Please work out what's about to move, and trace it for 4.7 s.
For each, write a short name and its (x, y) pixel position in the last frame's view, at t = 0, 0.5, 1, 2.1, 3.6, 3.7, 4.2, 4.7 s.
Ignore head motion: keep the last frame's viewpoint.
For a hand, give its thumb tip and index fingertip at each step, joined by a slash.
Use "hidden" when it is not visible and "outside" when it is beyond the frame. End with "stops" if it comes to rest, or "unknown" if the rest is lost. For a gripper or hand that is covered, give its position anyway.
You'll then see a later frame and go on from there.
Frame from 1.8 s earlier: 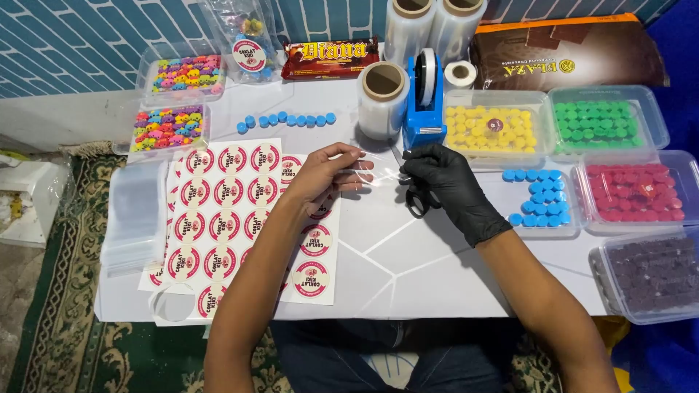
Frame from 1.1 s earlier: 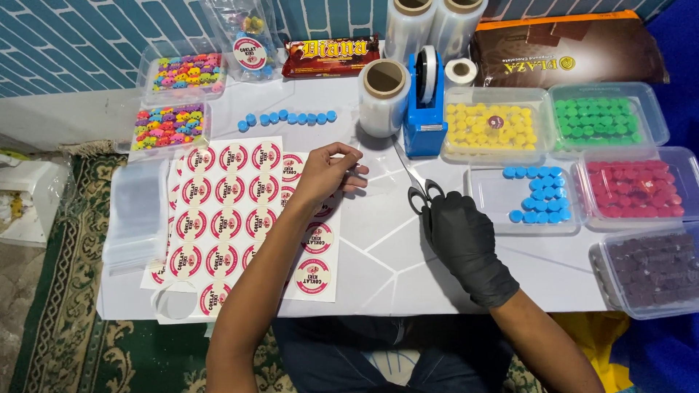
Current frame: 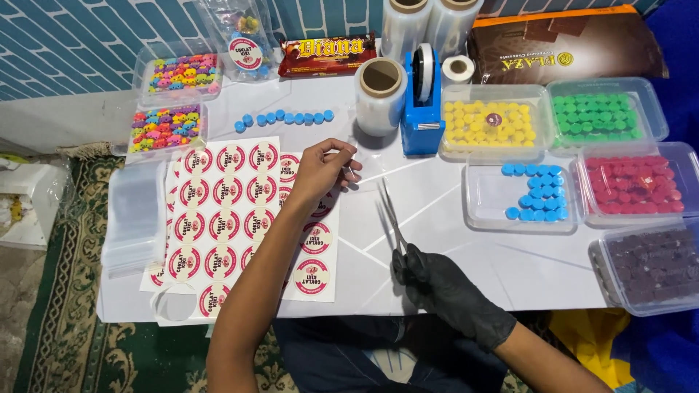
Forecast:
black-handled scissors: (398, 233) (386, 223) (382, 217) (383, 207) (384, 198) (384, 198) (391, 197) (411, 184)
small piece of clear plastic film: (359, 166) (360, 167) (360, 166) (363, 167) (367, 163) (367, 163) (363, 162) (348, 151)
left hand: (352, 149)/(355, 154) (353, 155)/(358, 154) (354, 154)/(357, 153) (356, 156)/(359, 156) (359, 153)/(363, 154) (358, 153)/(362, 154) (357, 153)/(361, 154) (340, 141)/(345, 140)
right hand: (408, 244)/(401, 273) (391, 230)/(382, 259) (387, 233)/(386, 253) (385, 221)/(381, 243) (394, 211)/(381, 237) (393, 212)/(382, 236) (393, 210)/(396, 232) (411, 210)/(423, 212)

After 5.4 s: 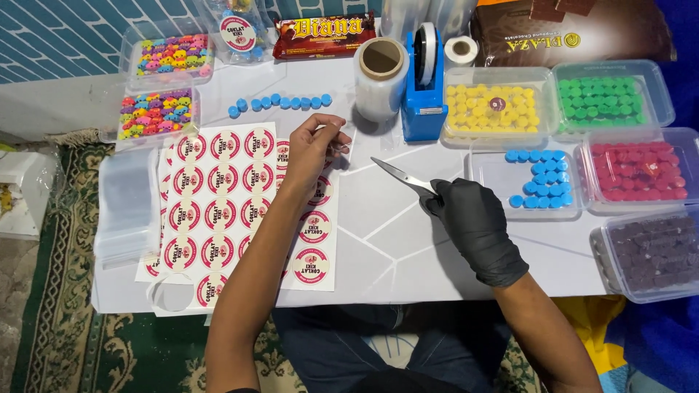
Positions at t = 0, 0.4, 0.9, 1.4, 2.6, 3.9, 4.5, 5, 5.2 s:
small piece of clear plastic film: (346, 133) (363, 141) (384, 153) (393, 154) (392, 187) (400, 162) (391, 165) stops
left hand: (339, 123)/(343, 123) (362, 132)/(367, 129) (381, 153)/(387, 147) (386, 165)/(384, 141) (386, 190)/(387, 195) (390, 169)/(387, 146) (382, 171)/(384, 140) stops
right hand: (432, 203)/(433, 189) (430, 198)/(437, 188) (385, 153)/(387, 143) (398, 141)/(400, 139) (404, 164)/(397, 156) (409, 151)/(412, 136) (397, 168)/(394, 147) (406, 156)/(407, 147) (402, 160)/(405, 151)

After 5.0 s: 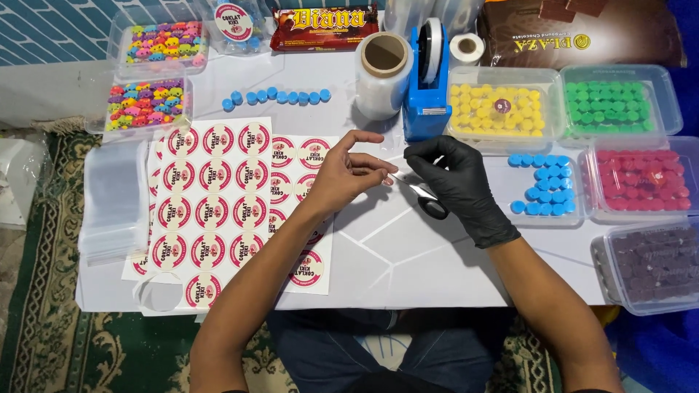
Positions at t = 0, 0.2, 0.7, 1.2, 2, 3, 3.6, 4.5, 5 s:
left hand: (383, 178)/(383, 140) (384, 176)/(383, 139) (384, 170)/(384, 140) (388, 180)/(390, 138) (387, 182)/(385, 130) (385, 180)/(381, 124) (387, 173)/(385, 129) (386, 157)/(383, 146) (394, 171)/(383, 134)
right hand: (407, 158)/(408, 149) (403, 162)/(406, 153) (401, 167)/(401, 148) (403, 177)/(395, 170) (406, 178)/(404, 173) (413, 165)/(408, 156) (399, 176)/(398, 153) (406, 163)/(405, 149) (402, 164)/(403, 157)

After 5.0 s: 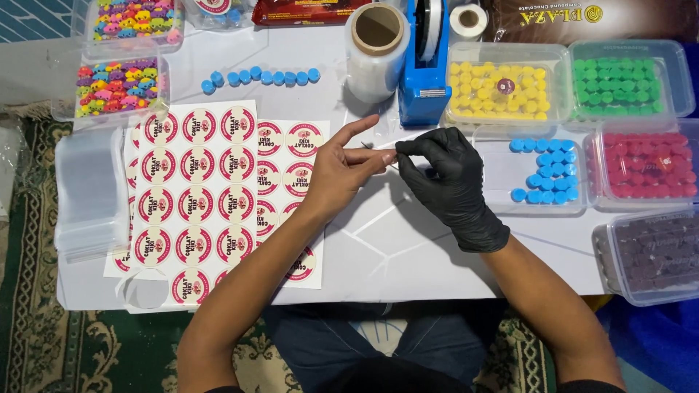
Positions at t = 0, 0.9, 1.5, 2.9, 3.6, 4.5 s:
left hand: (390, 159)/(378, 119) (393, 159)/(390, 148) (394, 158)/(393, 146) (401, 167)/(401, 156) (394, 162)/(392, 150) (386, 158)/(384, 146)
right hand: (399, 152)/(400, 145) (400, 151)/(400, 144) (400, 151)/(400, 144) (406, 156)/(406, 153) (395, 162)/(403, 145) (415, 140)/(418, 137)

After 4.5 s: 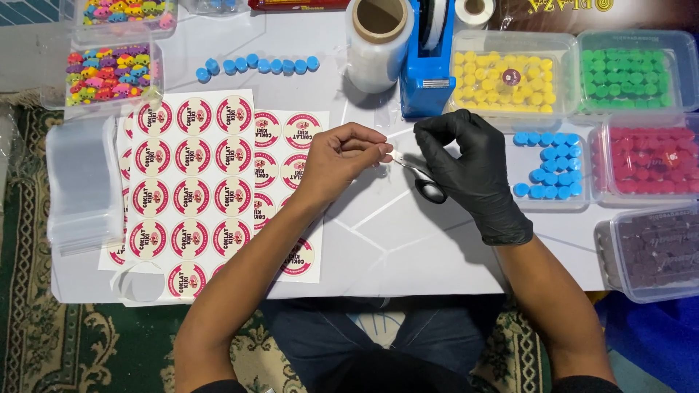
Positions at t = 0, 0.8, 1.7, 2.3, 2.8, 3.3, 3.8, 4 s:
small piece of clear plastic film: (402, 144) (397, 154) (398, 149) (393, 154) (391, 165) stops
left hand: (386, 151)/(385, 138) (388, 162)/(390, 147) (382, 164)/(384, 150) (383, 162)/(383, 152) (386, 173)/(387, 160) (382, 166)/(385, 158) stops
right hand: (417, 133)/(420, 129) (405, 153)/(413, 151) (421, 138)/(420, 132) (409, 154)/(406, 150) (397, 179)/(390, 137) (404, 177)/(397, 149) (398, 174)/(399, 166) (402, 171)/(404, 165)

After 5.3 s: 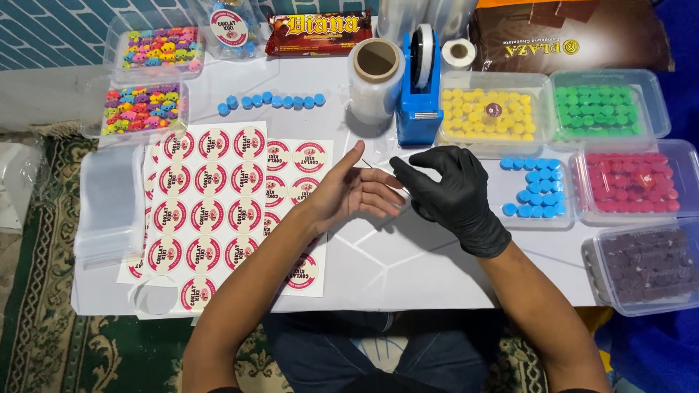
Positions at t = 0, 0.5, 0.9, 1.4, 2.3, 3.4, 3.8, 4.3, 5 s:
small piece of clear plastic film: (384, 178) (381, 167) (387, 175) (391, 166) (388, 165) (379, 166) stops
round blue candy: (507, 163) (507, 163) (507, 163) (507, 163) (507, 163) (507, 162) (498, 165) (497, 158) (395, 171)
left hand: (357, 141)/(402, 188) (373, 159)/(374, 161) (378, 168)/(374, 167) (382, 167)/(381, 162) (374, 156)/(376, 155) (372, 153)/(374, 152) (376, 155)/(377, 154) stops
right hand: (410, 177)/(395, 162) (401, 179)/(390, 171) (403, 172)/(396, 159) (403, 166)/(401, 161) (403, 167)/(402, 158) (509, 176)/(514, 162) (493, 172)/(511, 164) (502, 159)/(503, 155) (402, 164)/(393, 153)

